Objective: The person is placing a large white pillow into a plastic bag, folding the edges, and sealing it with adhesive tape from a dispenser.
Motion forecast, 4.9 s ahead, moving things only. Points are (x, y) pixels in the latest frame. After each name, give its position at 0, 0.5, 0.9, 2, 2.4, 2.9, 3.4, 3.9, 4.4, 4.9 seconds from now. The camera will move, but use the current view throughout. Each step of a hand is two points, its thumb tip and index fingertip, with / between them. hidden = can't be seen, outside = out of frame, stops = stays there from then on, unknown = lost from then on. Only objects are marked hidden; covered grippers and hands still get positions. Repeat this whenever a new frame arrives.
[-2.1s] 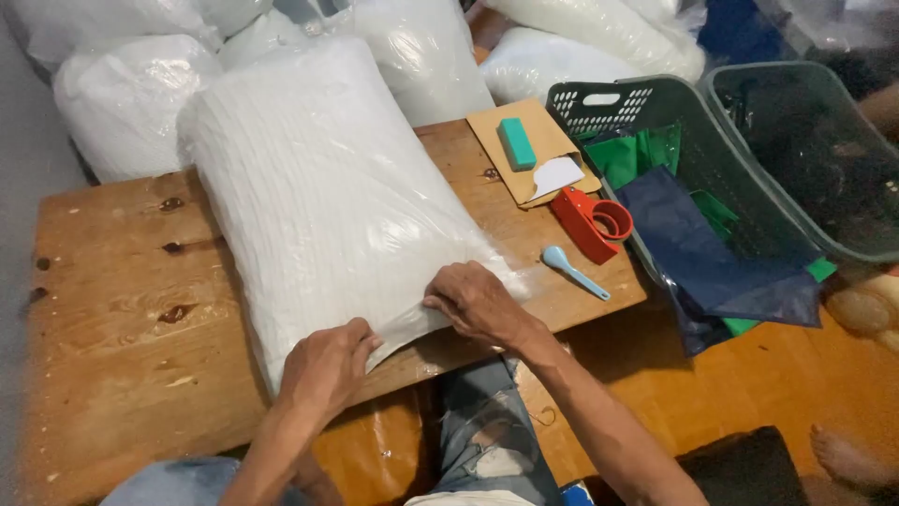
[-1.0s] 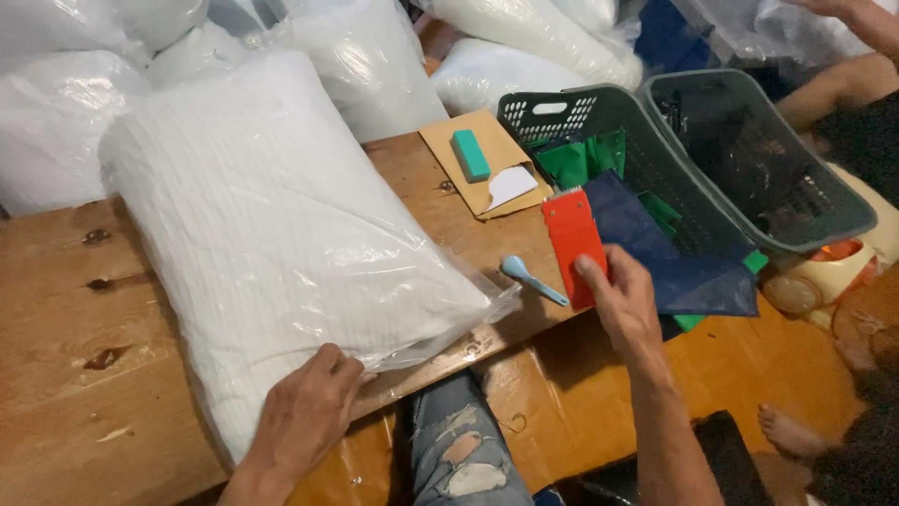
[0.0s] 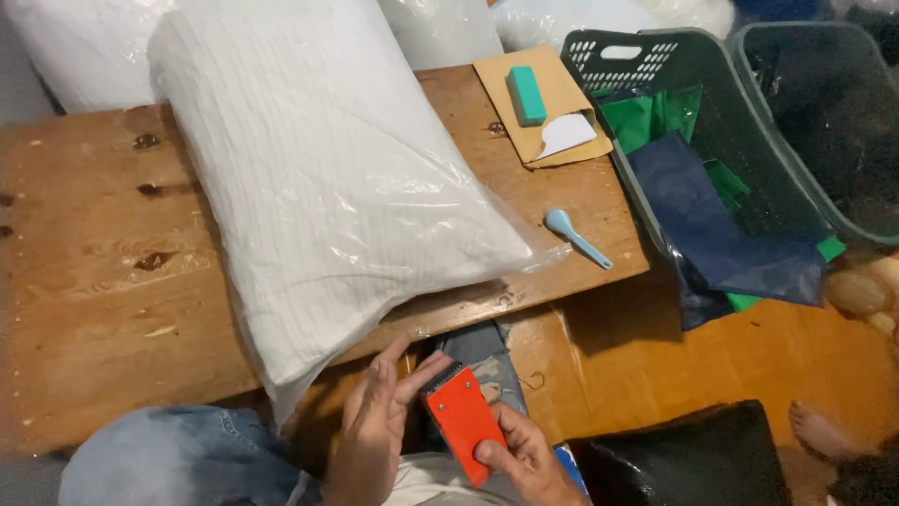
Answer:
red tape dispenser: (464, 422) (457, 418) (469, 430) (481, 425) (478, 421) (475, 428) (479, 420) (488, 415) (607, 235) (605, 176)
left hand: (378, 361)/(406, 334) (417, 365)/(411, 348) (417, 360)/(407, 341) (471, 400)/(418, 327) (461, 394)/(455, 353) (442, 368)/(418, 330) (465, 396)/(423, 330) (471, 380)/(463, 336) (454, 431)/(441, 331) (341, 369)/(397, 303)
right hand: (480, 444)/(472, 434) (448, 469)/(462, 439) (456, 477)/(472, 455) (465, 469)/(462, 433) (462, 465)/(452, 427) (455, 469)/(456, 428) (457, 463)/(462, 431) (482, 432)/(456, 409) (586, 252)/(608, 255) (600, 193)/(616, 177)

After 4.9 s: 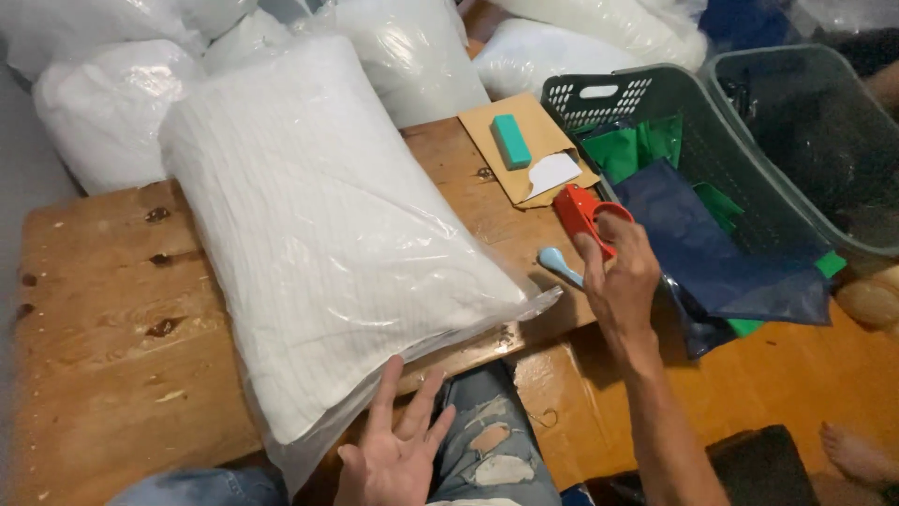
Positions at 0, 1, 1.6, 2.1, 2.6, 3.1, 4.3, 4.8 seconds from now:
left hand: (341, 431)/(394, 359) (421, 409)/(368, 364) (370, 345)/(374, 320) (368, 338)/(370, 315) (368, 338)/(369, 313) (376, 353)/(370, 326) (373, 342)/(365, 326) (368, 342)/(355, 315)
right hand: (584, 237)/(598, 221) (523, 404)/(540, 377) (404, 340)/(401, 295) (403, 327)/(402, 277) (385, 335)/(387, 287) (385, 334)/(392, 292) (379, 320)/(397, 301) (362, 323)/(413, 267)

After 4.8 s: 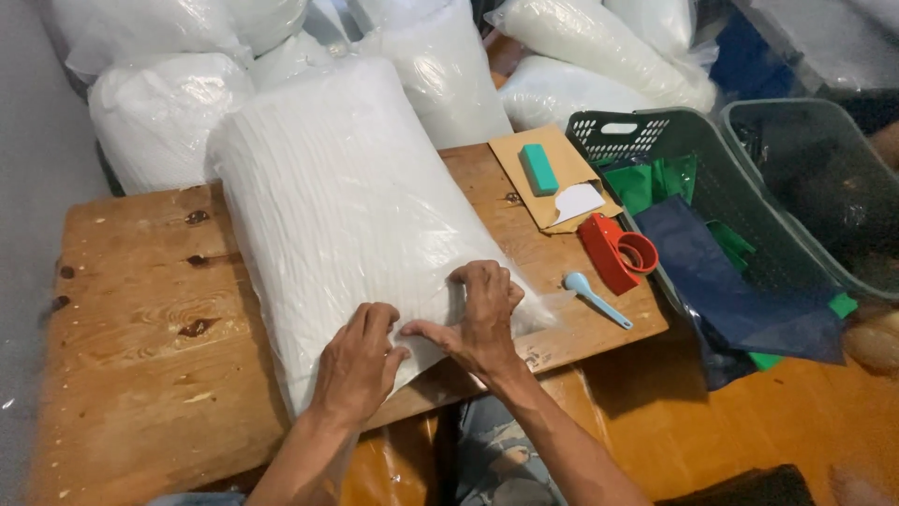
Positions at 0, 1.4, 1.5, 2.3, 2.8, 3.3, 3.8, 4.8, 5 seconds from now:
white pillow in clear plastic bag: (362, 225) (362, 229) (359, 229) (388, 226) (376, 233) (394, 232) (380, 233) (373, 234) (373, 233)
left hand: (403, 353)/(394, 325) (380, 318)/(369, 304) (374, 323)/(341, 295) (462, 345)/(450, 272) (552, 299)/(534, 294) (545, 297)/(530, 299) (548, 301)/(538, 298) (544, 311)/(532, 308) (547, 310)/(531, 303)
right hand: (404, 332)/(455, 282) (460, 317)/(459, 291) (455, 338)/(466, 311) (554, 316)/(566, 287) (552, 309)/(554, 293) (555, 309)/(587, 283) (545, 315)/(576, 299) (597, 333)/(595, 322) (584, 374)/(575, 376)

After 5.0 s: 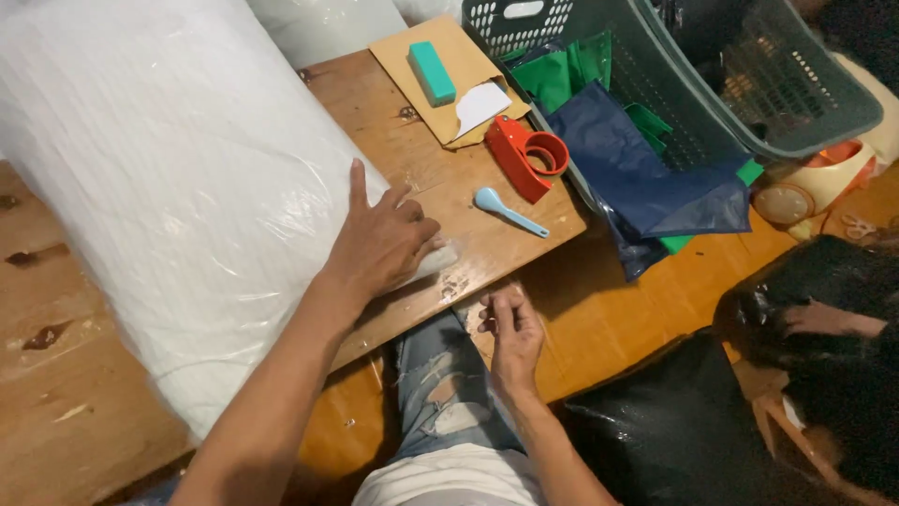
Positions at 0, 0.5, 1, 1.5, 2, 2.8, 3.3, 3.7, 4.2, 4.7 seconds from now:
white pillow in clear plastic bag: (194, 190) (196, 193) (225, 182) (235, 172) (227, 170) (192, 226) (199, 221) (207, 216) (207, 214) (196, 207)
left hand: (446, 240)/(433, 234) (394, 318)/(388, 273) (371, 361)/(361, 322) (376, 362)/(373, 326) (379, 372)/(380, 335) (299, 361)/(285, 333) (307, 361)/(297, 334) (315, 354)/(304, 329) (311, 350)/(306, 328) (314, 339)/(330, 310)
right hand: (501, 296)/(493, 300) (480, 301)/(468, 295) (519, 276)/(511, 274) (581, 236)/(581, 231) (562, 240)/(565, 231) (398, 343)/(393, 337) (373, 360)/(378, 349) (374, 361)/(376, 361) (371, 362)/(377, 366) (347, 389)/(365, 386)

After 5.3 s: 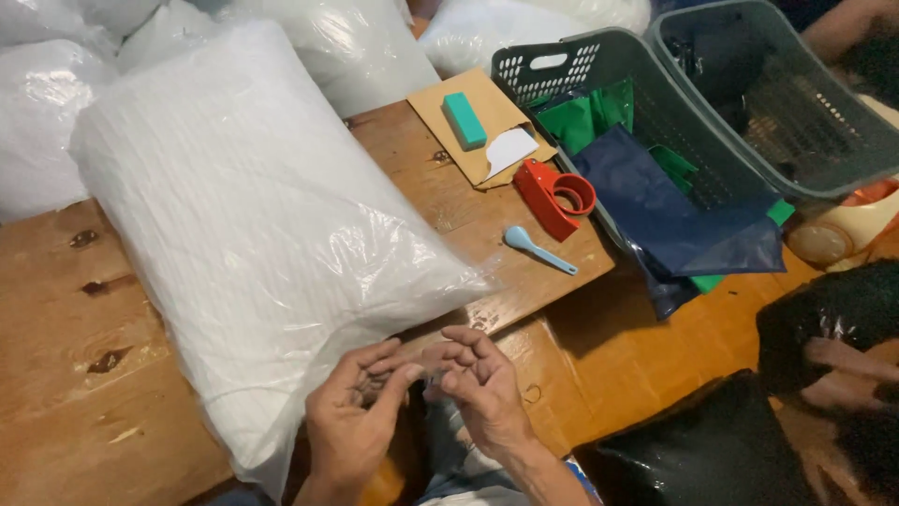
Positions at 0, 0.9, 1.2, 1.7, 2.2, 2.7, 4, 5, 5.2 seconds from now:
white pillow in clear plastic bag: (267, 236) (292, 229) (305, 226) (306, 220) (288, 228) (278, 225) stops
left hand: (412, 369)/(394, 343) (459, 284)/(473, 252) (467, 271)/(472, 229) (435, 291)/(432, 257) (436, 288)/(451, 262) (430, 287)/(438, 246) (433, 286)/(435, 234) (432, 282)/(426, 226) (433, 277)/(425, 226)
right hand: (446, 376)/(447, 333) (537, 306)/(568, 264) (503, 281)/(524, 238) (516, 286)/(538, 243) (493, 296)/(498, 251) (478, 288)/(478, 241) (449, 289)/(463, 210) (448, 273)/(468, 246) (442, 271)/(471, 236)

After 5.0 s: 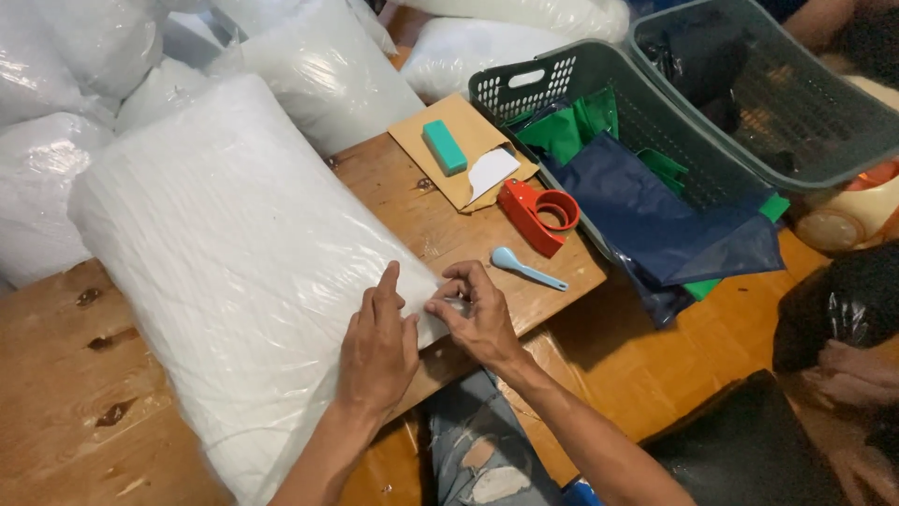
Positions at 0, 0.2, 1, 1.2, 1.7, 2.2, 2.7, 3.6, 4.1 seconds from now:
white pillow in clear plastic bag: (253, 274) (253, 273) (261, 271) (260, 275) (261, 273) (258, 270) (250, 268) (255, 261) (245, 296)
left hand: (409, 317)/(396, 264) (411, 311)/(395, 264) (415, 305)/(411, 286) (417, 308)/(411, 280) (451, 304)/(455, 290) (449, 301)/(454, 294) (452, 303)/(449, 299) (444, 303)/(454, 301) (452, 302)/(453, 271)
right hand: (428, 305)/(445, 277) (422, 303)/(449, 265) (424, 268)/(422, 273) (483, 249)/(456, 258) (464, 311)/(469, 280) (465, 297)/(469, 296) (453, 315)/(455, 303) (459, 317)/(457, 319) (444, 395)/(440, 397)

